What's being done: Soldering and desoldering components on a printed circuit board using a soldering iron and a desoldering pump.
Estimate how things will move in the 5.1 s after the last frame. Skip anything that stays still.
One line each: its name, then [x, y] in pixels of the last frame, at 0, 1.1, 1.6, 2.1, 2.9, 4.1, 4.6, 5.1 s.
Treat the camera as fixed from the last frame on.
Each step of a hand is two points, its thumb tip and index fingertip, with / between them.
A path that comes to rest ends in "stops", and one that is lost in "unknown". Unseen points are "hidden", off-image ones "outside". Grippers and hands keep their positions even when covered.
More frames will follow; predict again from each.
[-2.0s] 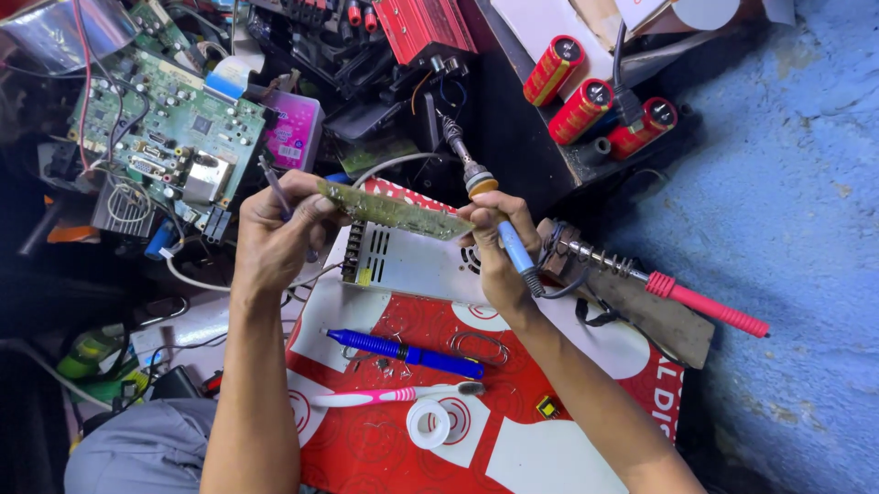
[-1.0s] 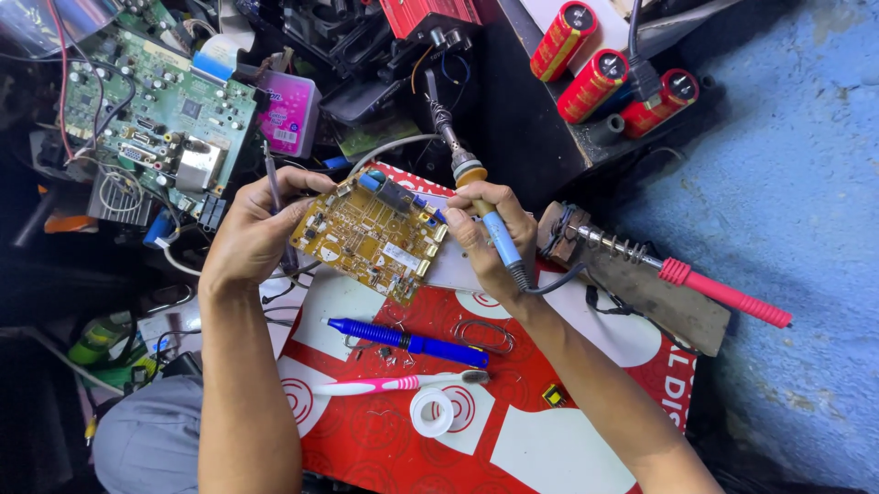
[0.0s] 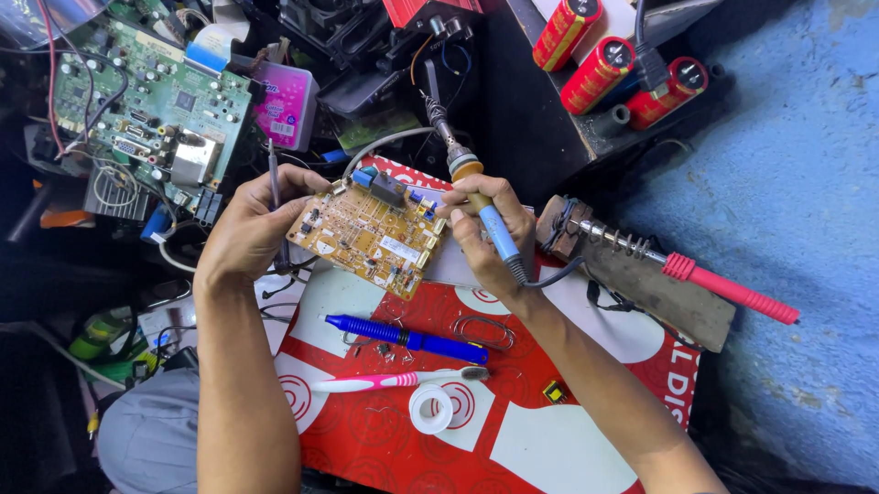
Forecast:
yellow and green circuit board: [368, 233] [375, 237] [382, 237] [391, 232] [394, 230] [396, 235] [399, 233] [401, 242]
metal tweezers: [277, 203] [287, 206] [290, 206] [290, 206] [282, 203] [284, 211] [288, 209] [294, 215]
left hand: [320, 200]/[323, 185] [330, 210]/[332, 195] [335, 215]/[336, 200] [339, 212]/[337, 196] [335, 212]/[330, 201] [341, 223]/[333, 210] [345, 221]/[337, 208] [351, 233]/[344, 216]
right hand: [453, 211]/[451, 192] [446, 210]/[454, 190] [442, 208]/[457, 188] [446, 209]/[465, 182] [455, 226]/[462, 188] [449, 225]/[461, 190] [461, 245]/[465, 192] [450, 241]/[463, 193]

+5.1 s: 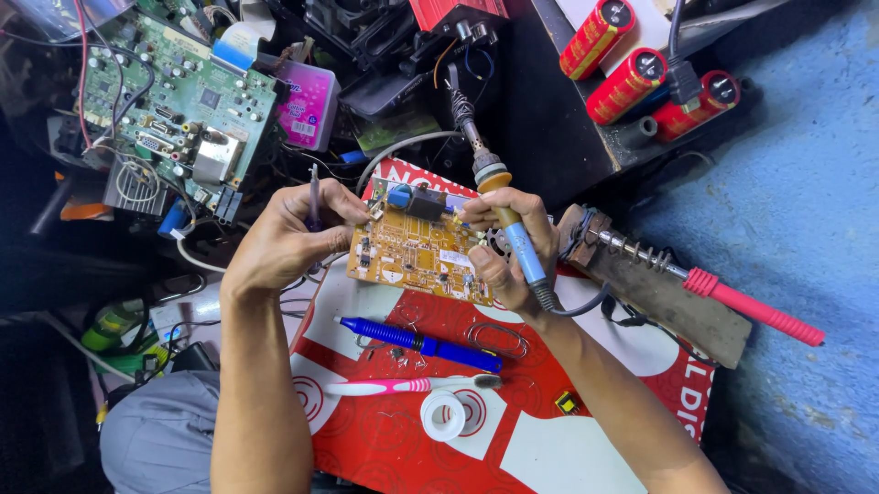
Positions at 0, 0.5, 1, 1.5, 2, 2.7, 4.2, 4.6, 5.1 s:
yellow and green circuit board: [422, 247] [421, 248] [419, 238] [420, 229] [413, 222] [404, 222] [406, 216] [410, 213] [406, 207]
blue and orange soldering iron: [497, 187] [497, 186] [502, 185] [511, 187] [502, 181] [498, 178] [506, 172] stops
metal tweezers: [315, 215] [320, 216] [316, 212] [314, 212] [300, 206] [297, 202] stops
left hand: [370, 235]/[364, 218] [374, 238]/[369, 221] [368, 234]/[364, 219] [365, 226]/[359, 212] [353, 217]/[347, 200] [346, 197]/[345, 186] [330, 195]/[329, 185] [342, 198]/[339, 187] [341, 194]/[336, 183]
right hand: [473, 249]/[486, 200] [469, 240]/[485, 199] [482, 244]/[492, 198] [486, 257]/[498, 199] [461, 258]/[490, 192] [447, 262]/[486, 189] [477, 239]/[493, 184] [476, 227]/[497, 183] [472, 221]/[500, 178]

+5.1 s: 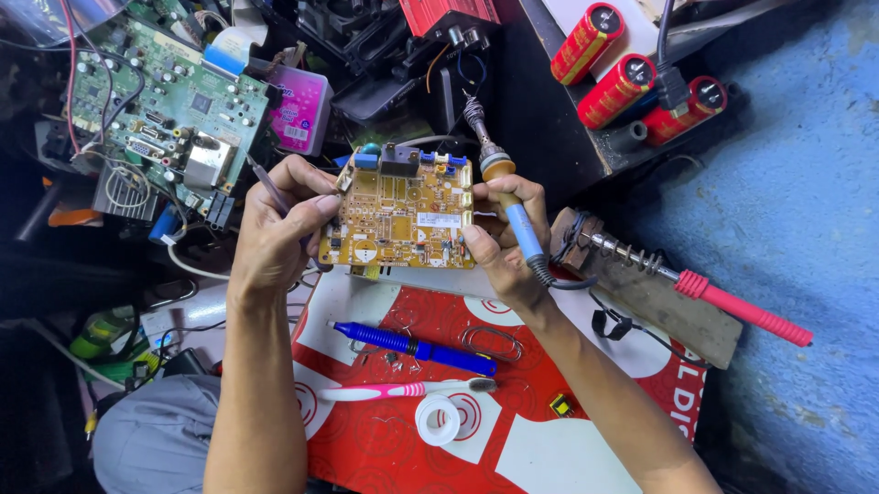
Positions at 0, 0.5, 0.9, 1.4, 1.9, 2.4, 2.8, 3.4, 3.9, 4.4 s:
right hand: [466, 227]/[493, 184] [461, 234]/[491, 185] [453, 237]/[489, 186] [453, 235]/[492, 184] [478, 263]/[500, 188] [487, 257]/[505, 189] [483, 253]/[504, 186] [473, 240]/[499, 190] [473, 240]/[501, 190] [455, 243]/[506, 190]

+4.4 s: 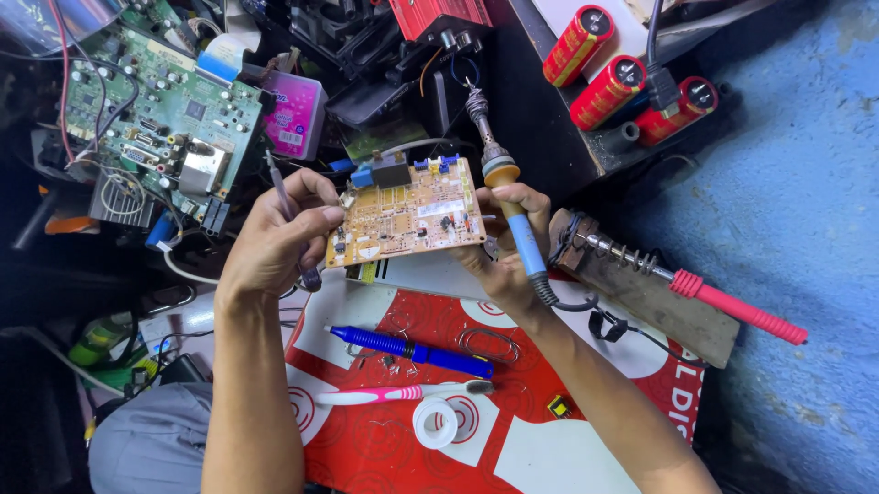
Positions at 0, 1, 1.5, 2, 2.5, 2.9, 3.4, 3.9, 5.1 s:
yellow and green circuit board: [405, 210] [421, 264] [428, 265] [427, 282] [418, 275] [418, 276] [390, 266] [374, 262] [381, 251]
blue and orange soldering iron: [504, 181] [501, 188] [497, 185] [500, 191] [497, 189] [482, 190] [476, 193] [464, 196] [491, 184]
metal tweezers: [291, 217] [319, 247] [369, 250] [376, 245] [362, 234] [358, 233] [330, 211] [305, 207] [316, 205]
left hand: [339, 213]/[336, 200] [382, 286]/[380, 276] [433, 245]/[439, 225] [435, 242]/[444, 231] [417, 230]/[425, 212] [408, 227]/[413, 217] [383, 212]/[386, 205] [356, 213]/[363, 208] [360, 206]/[364, 201]
right hand: [448, 246]/[498, 193] [463, 244]/[501, 205] [459, 240]/[496, 204] [454, 242]/[499, 204] [439, 233]/[482, 202] [435, 243]/[469, 205] [417, 270]/[460, 209] [415, 265]/[451, 213] [431, 245]/[484, 194]

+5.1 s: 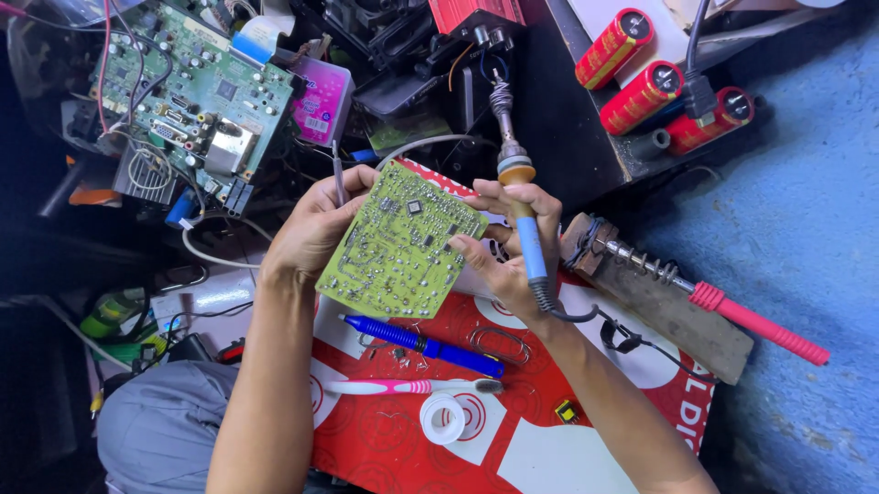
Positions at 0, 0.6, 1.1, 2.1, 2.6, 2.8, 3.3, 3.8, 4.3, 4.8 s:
yellow and green circuit board: [401, 243] [427, 254] [439, 264] [407, 235] [401, 231] [407, 230] [411, 230] [415, 220] [477, 255] [492, 270]
blue and orange soldering iron: [518, 182] [529, 180] [526, 181] [545, 189] [512, 206] [516, 210] [519, 229] [530, 222] [628, 262] [653, 275]
metal tweezers: [339, 192] [347, 215] [356, 222] [330, 198] [331, 191] [335, 188] [339, 189] [325, 188] [369, 217] [377, 230]
left hand: [383, 196]/[387, 192] [399, 220]/[401, 206] [413, 233]/[415, 215] [371, 196]/[374, 192] [379, 189]/[381, 183] [385, 186]/[387, 182] [388, 188]/[390, 180] [372, 184]/[377, 173] [404, 216]/[419, 195] [413, 225]/[429, 202]
right hand: [452, 240]/[510, 192] [469, 222]/[520, 186] [467, 223]/[514, 189] [497, 220]/[539, 196] [521, 231]/[528, 206] [514, 243]/[534, 210] [529, 249]/[539, 223] [518, 254]/[528, 227] [604, 315]/[632, 299] [655, 298]/[592, 295]

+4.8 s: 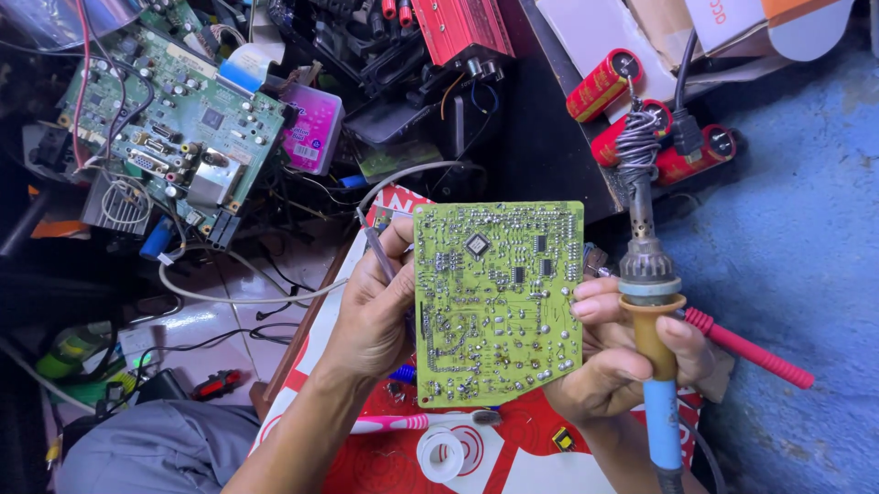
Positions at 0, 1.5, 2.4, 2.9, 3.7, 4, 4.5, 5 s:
yellow and green circuit board: [497, 302] [501, 312] [485, 295] [421, 260] [422, 246] stops
blue and orange soldering iron: [650, 302] [644, 276] [611, 261] [511, 239] [513, 269] [512, 261] [514, 258] [529, 270]
metal tweezers: [386, 268] [389, 288] [371, 274] [324, 236] [332, 227] [333, 230] stops
left hand: [425, 264]/[437, 238] [427, 275]/[429, 263] [416, 263]/[422, 251] [379, 232]/[378, 228] [373, 222]/[377, 216] [374, 224]/[378, 219] [376, 226]/[378, 222] [381, 224]/[385, 216]
right hand: [653, 325]/[591, 321] [659, 342]/[674, 292] [613, 306]/[632, 275] [502, 278]/[511, 243] [527, 286]/[532, 259] [552, 289]/[527, 244] [519, 271]/[527, 248] [550, 271]/[542, 258]

